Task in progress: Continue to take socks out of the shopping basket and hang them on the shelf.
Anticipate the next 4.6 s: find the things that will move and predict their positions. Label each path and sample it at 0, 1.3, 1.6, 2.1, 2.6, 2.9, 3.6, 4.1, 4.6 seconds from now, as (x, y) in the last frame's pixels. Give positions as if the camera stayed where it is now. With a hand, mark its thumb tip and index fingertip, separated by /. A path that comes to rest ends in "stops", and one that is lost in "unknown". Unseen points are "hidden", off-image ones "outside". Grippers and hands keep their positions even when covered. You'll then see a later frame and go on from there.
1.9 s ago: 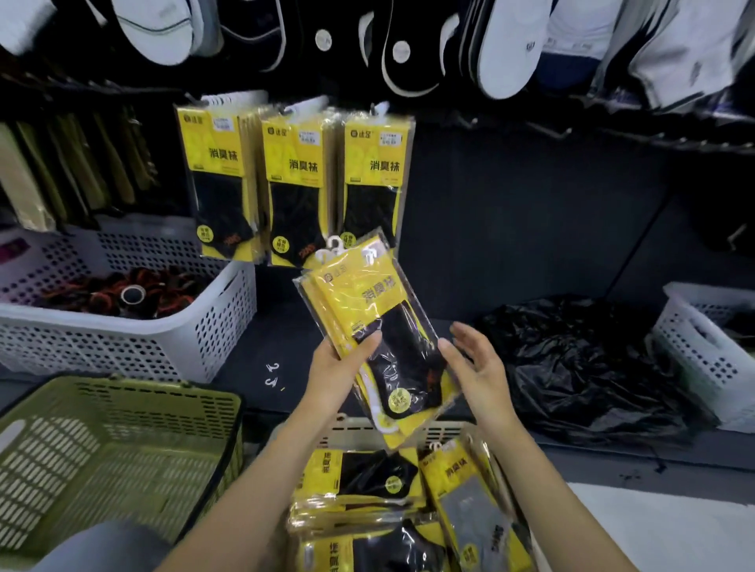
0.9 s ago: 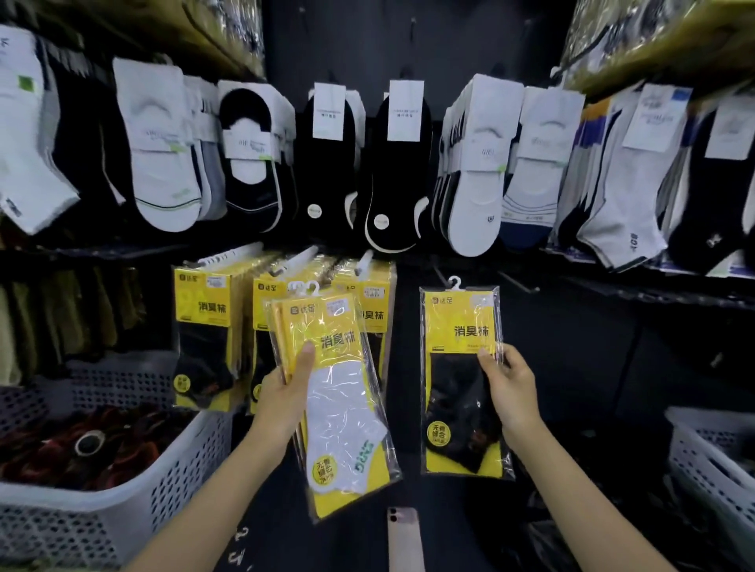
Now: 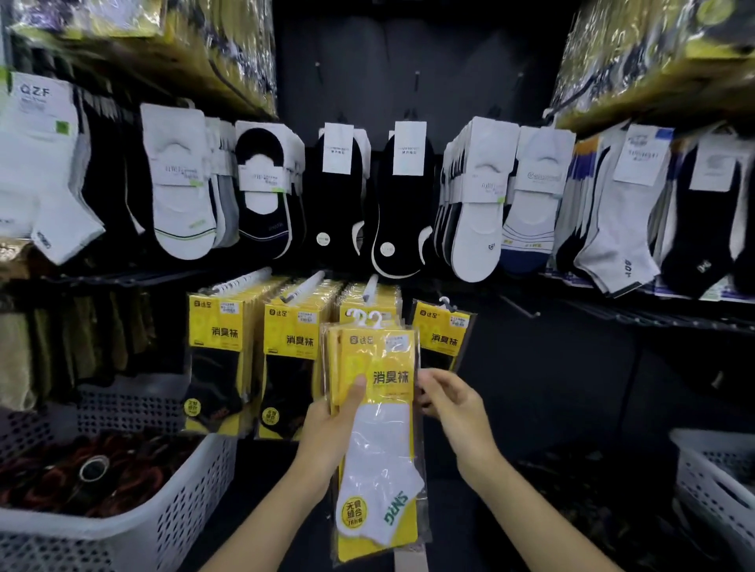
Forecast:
white socks in yellow pack, green logo: (377, 442) (439, 379) (434, 360) (438, 350) (438, 350) hidden hidden hidden hidden
black socks in yellow pack, red logo: hidden (341, 415) (354, 429) (409, 448) (469, 411) (442, 389) (442, 342) (442, 342) hidden
black socks in yellow pack, yellow logo: hidden hidden hidden (354, 384) (343, 421) (338, 413) (395, 426) (478, 415) (452, 394)
left hand: (363, 377)/(374, 381) (329, 372)/(307, 411) (341, 384)/(337, 416) (363, 380)/(372, 392) (325, 370)/(328, 399) (319, 371)/(311, 410) (381, 376)/(389, 401) (435, 376)/(435, 372) (417, 376)/(419, 372)
right hand: (418, 375)/(414, 374) (461, 351)/(466, 363) (464, 370)/(467, 375) (430, 381)/(428, 388) (493, 351)/(488, 351) (470, 339)/(464, 335) (435, 363)/(429, 365) (498, 369)/(496, 370) (466, 357)/(468, 359)

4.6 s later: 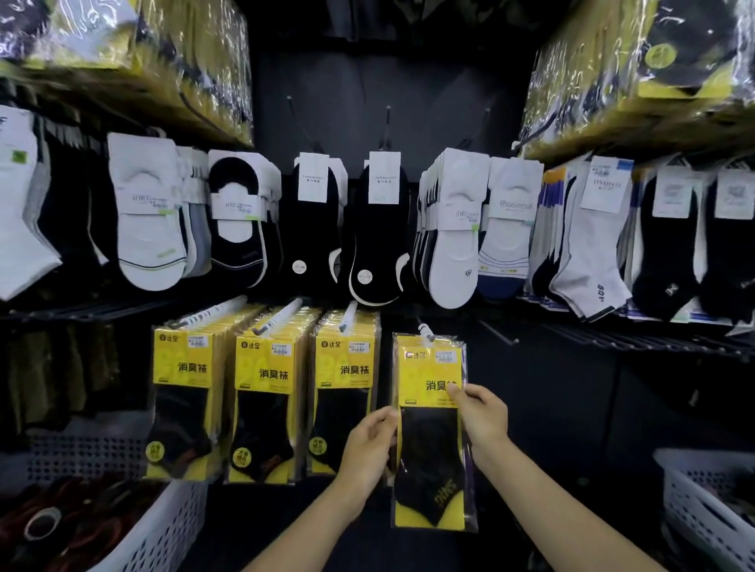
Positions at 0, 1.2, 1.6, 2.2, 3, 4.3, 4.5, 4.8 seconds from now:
black socks in yellow pack, yellow logo: (432, 430) (416, 461) (416, 461) (416, 461) (416, 461) hidden hidden hidden
black socks in yellow pack: hidden outside outside outside outside (421, 422) (419, 403) (409, 396)
black socks in yellow pack, red logo: hidden hidden hidden hidden hidden (317, 497) (319, 495) (329, 522)
left hand: (396, 409)/(399, 403) outside outside outside outside (311, 407)/(280, 451) (314, 408)/(293, 452) (334, 414)/(332, 445)
right hand: (448, 386)/(450, 387) outside outside outside outside (442, 377)/(442, 382) (445, 371)/(455, 382) (423, 390)/(423, 394)

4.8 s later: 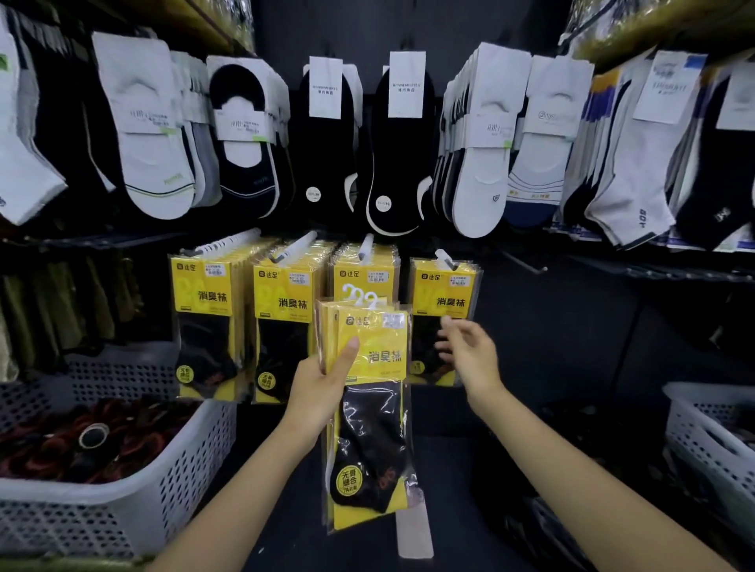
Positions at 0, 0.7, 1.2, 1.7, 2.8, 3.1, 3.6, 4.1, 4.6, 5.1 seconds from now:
black socks in yellow pack, red logo: (370, 415) (495, 403) (454, 343) (436, 322) (436, 322) hidden hidden hidden hidden hidden
plain white socks in yellow pack: hidden (352, 405) (350, 400) (370, 418) (449, 360) (444, 346) (442, 338) (442, 338) hidden hidden
black socks in yellow pack: hidden hidden hidden hidden (349, 396) (354, 397) (380, 403) (456, 396) (448, 360) (441, 345)
left hand: (355, 339)/(354, 367) (330, 319)/(313, 367) (334, 320)/(316, 364) (366, 337)/(378, 354) (325, 321)/(312, 363) (329, 328)/(325, 369) (365, 331)/(366, 370) (414, 343)/(425, 339) (415, 332)/(418, 326) (412, 347)/(408, 338)
right hand: (443, 319)/(442, 324) (489, 320)/(485, 326) (465, 305)/(466, 310) (445, 327)/(432, 334) (470, 301)/(468, 294) (464, 295)/(472, 299) (436, 326)/(433, 335) (482, 328)/(470, 327) (472, 306)/(464, 308) (465, 308)/(470, 316)

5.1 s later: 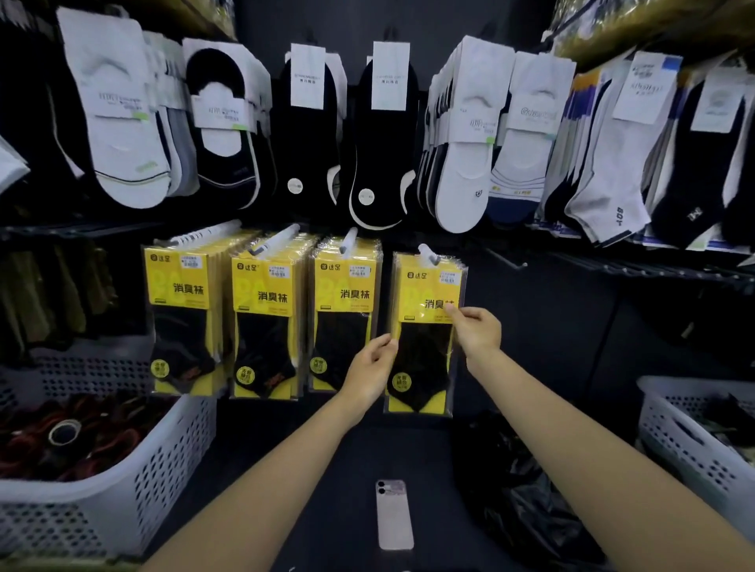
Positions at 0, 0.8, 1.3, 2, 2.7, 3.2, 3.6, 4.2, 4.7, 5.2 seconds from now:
grey socks in yellow pack: hidden outside outside outside (452, 389) (425, 333) (415, 303) (411, 286) (411, 286) hidden
black socks in yellow pack, red logo: hidden hidden hidden hidden (331, 391) (341, 362) (344, 356) (367, 388) (443, 356) (425, 334)
black socks in yellow pack, red logo: hidden hidden hidden hidden hidden hidden hidden (325, 327) (324, 364) (336, 350)
left hand: (394, 340)/(391, 331) outside outside (367, 501)/(359, 487) (306, 341)/(294, 385) (324, 318)/(299, 357) (327, 313)/(307, 352) (354, 330)/(357, 344) (309, 310)/(294, 350) (325, 310)/(306, 349)
right hand: (447, 302)/(452, 310) outside outside (403, 468)/(406, 446) (474, 329)/(468, 330) (446, 303)/(441, 305) (444, 298)/(451, 305) (400, 326)/(395, 327) (467, 302)/(459, 296) (444, 292)/(447, 298)

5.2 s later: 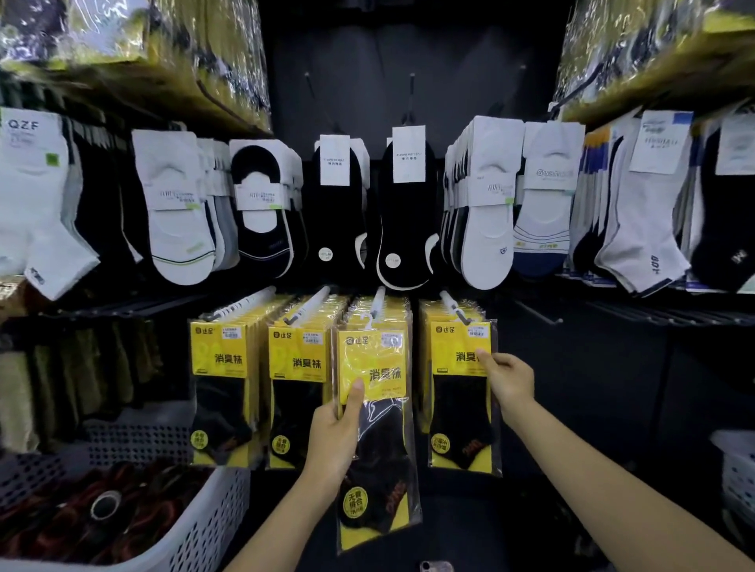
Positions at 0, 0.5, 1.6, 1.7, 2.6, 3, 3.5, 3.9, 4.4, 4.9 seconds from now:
black socks in yellow pack, red logo: (461, 395) (458, 373) hidden hidden hidden hidden hidden hidden hidden hidden
black socks in yellow pack, red logo: (375, 434) (405, 453) (463, 407) (459, 399) (451, 376) stops
black socks in yellow pack: outside outside outside outside outside outside outside outside outside (470, 571)
left hand: (359, 379)/(342, 421) (392, 393)/(387, 433) (434, 374)/(425, 363) (435, 372)/(423, 362) outside outside outside outside outside (356, 466)/(362, 469)
right hand: (477, 350)/(481, 356) (459, 372)/(447, 380) (478, 353)/(478, 356) (475, 348)/(479, 354) outside outside outside outside outside/(439, 562) (491, 468)/(481, 462)

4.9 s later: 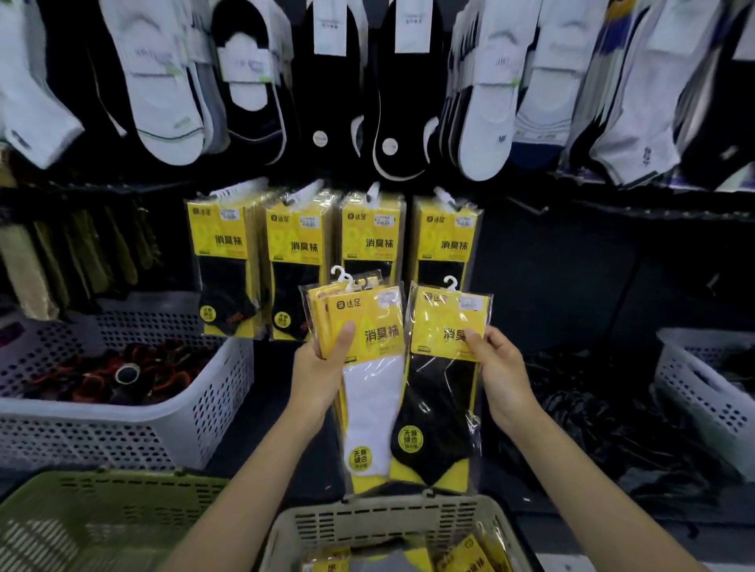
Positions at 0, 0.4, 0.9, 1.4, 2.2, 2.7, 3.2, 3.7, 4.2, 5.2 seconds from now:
black socks in yellow pack: (441, 387) (475, 298) (444, 274) (438, 233) (438, 233) hidden hidden hidden hidden hidden
white socks in yellow pack, green logo: (368, 387) (375, 327) (377, 321) (394, 330) (463, 322) (446, 289) (444, 280) (447, 230) (447, 230) hidden
white socks in yellow pack, green logo: hidden hidden hidden hidden (364, 326) (367, 316) (377, 327) (442, 336) (461, 294) (435, 212)
black socks in yellow pack, red logo: hidden hidden hidden hidden (323, 250) (324, 246) (337, 254) (371, 319) (364, 320) (445, 307)
left hand: (352, 323)/(356, 327) (355, 259)/(359, 270) (356, 258)/(362, 267) (374, 263)/(378, 269) (348, 265)/(349, 264) (351, 263)/(351, 261) (365, 271)/(366, 269) (355, 257)/(363, 263) (343, 263)/(349, 280) (435, 255)/(429, 249)
right hand: (466, 331)/(458, 327) (494, 253)/(489, 252) (463, 245)/(462, 254) (424, 272)/(417, 276) (488, 262)/(476, 265) (467, 242)/(459, 244) (464, 263)/(466, 270) (466, 263)/(456, 261) (473, 229)/(465, 227) (479, 253)/(471, 255)

